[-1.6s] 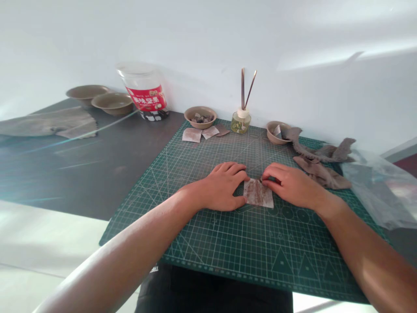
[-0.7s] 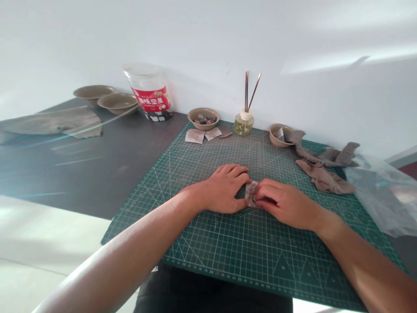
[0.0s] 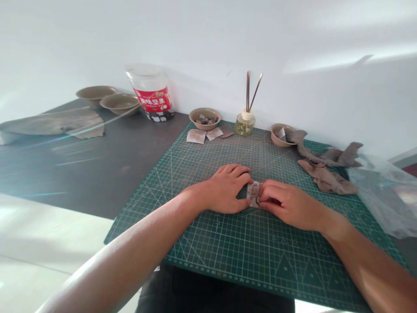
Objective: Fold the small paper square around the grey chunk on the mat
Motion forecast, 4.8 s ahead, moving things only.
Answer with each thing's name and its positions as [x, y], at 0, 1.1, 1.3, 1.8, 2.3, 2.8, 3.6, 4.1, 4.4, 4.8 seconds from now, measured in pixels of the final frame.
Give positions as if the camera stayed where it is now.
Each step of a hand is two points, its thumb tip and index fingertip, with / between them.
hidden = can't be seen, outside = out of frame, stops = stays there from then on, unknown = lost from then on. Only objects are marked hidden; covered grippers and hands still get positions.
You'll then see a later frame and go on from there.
small dark grey chunk: [261, 201] [263, 195] [268, 190] [262, 201] [266, 181] [269, 194] [260, 200] [270, 179] stops
right hand: [261, 198]/[265, 201] [263, 196]/[264, 199] [266, 194]/[267, 197] [264, 201]/[264, 203] [265, 189]/[265, 191] [265, 195]/[266, 197] [264, 198]/[261, 201] [266, 188]/[265, 191] stops

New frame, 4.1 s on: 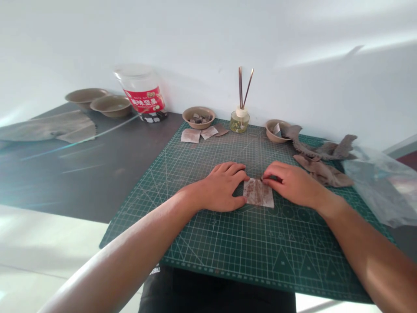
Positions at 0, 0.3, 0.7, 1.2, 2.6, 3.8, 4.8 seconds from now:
small dark grey chunk: [269, 177] [268, 177] [267, 178] [264, 199] [265, 200] [260, 197] [259, 184]
right hand: [265, 187]/[264, 190] [264, 186]/[263, 188] [264, 187]/[262, 188] [264, 196]/[262, 199] [264, 198]/[266, 201] [261, 202]/[261, 205] [259, 190]/[259, 192]

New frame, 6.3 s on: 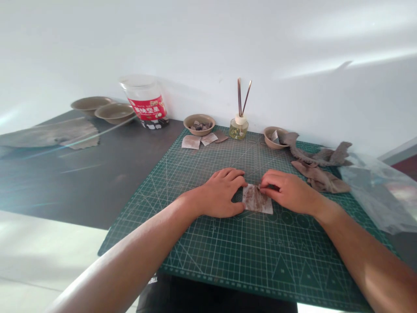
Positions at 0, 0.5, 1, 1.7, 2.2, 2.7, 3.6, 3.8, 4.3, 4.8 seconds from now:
small dark grey chunk: [266, 187] [258, 206] [259, 186] [259, 191] [256, 208] [263, 186] [258, 204] [269, 201] [257, 196] [265, 193]
right hand: [261, 196]/[263, 199] [257, 205]/[258, 208] [258, 194]/[257, 195] [257, 199]/[258, 201] [255, 207]/[255, 211] [259, 196]/[259, 198] [262, 205]/[262, 207] [263, 204]/[265, 206] [259, 199]/[258, 201] [261, 197]/[261, 199]

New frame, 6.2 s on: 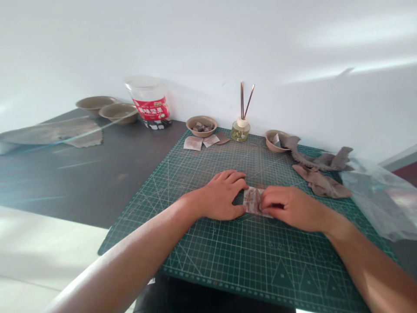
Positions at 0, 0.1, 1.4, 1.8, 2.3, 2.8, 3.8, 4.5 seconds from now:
small dark grey chunk: [264, 207] [254, 206] [253, 201] [258, 190] [251, 201] [250, 203] [257, 202] [262, 204]
right hand: [260, 206]/[262, 211] [257, 205]/[257, 210] [253, 200]/[254, 203] [254, 196]/[255, 198] [250, 204]/[251, 207] [248, 207]/[247, 210] [255, 202]/[255, 205] [259, 204]/[259, 207]

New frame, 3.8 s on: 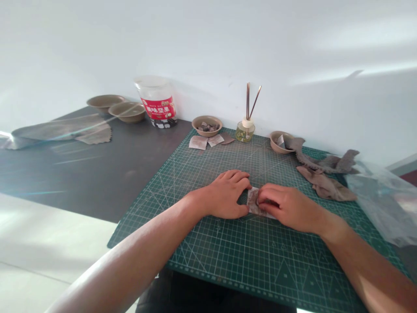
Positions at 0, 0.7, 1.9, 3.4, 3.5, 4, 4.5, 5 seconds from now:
small dark grey chunk: [261, 203] [266, 204] [263, 195] [270, 193] [262, 209] [266, 187] [269, 202] [260, 199]
right hand: [260, 202]/[259, 205] [263, 204]/[263, 207] [263, 198]/[262, 201] [265, 200]/[268, 203] [263, 206]/[265, 210] [265, 196]/[265, 198] [264, 204]/[268, 207] [264, 200]/[264, 204]

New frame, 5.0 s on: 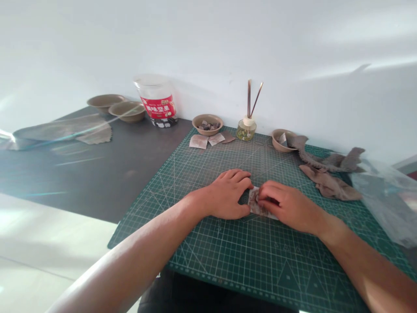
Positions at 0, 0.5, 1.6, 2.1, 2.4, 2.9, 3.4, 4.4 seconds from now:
small dark grey chunk: [262, 199] [276, 192] [273, 198] [263, 200] [266, 205] [272, 186] [263, 207] [270, 206]

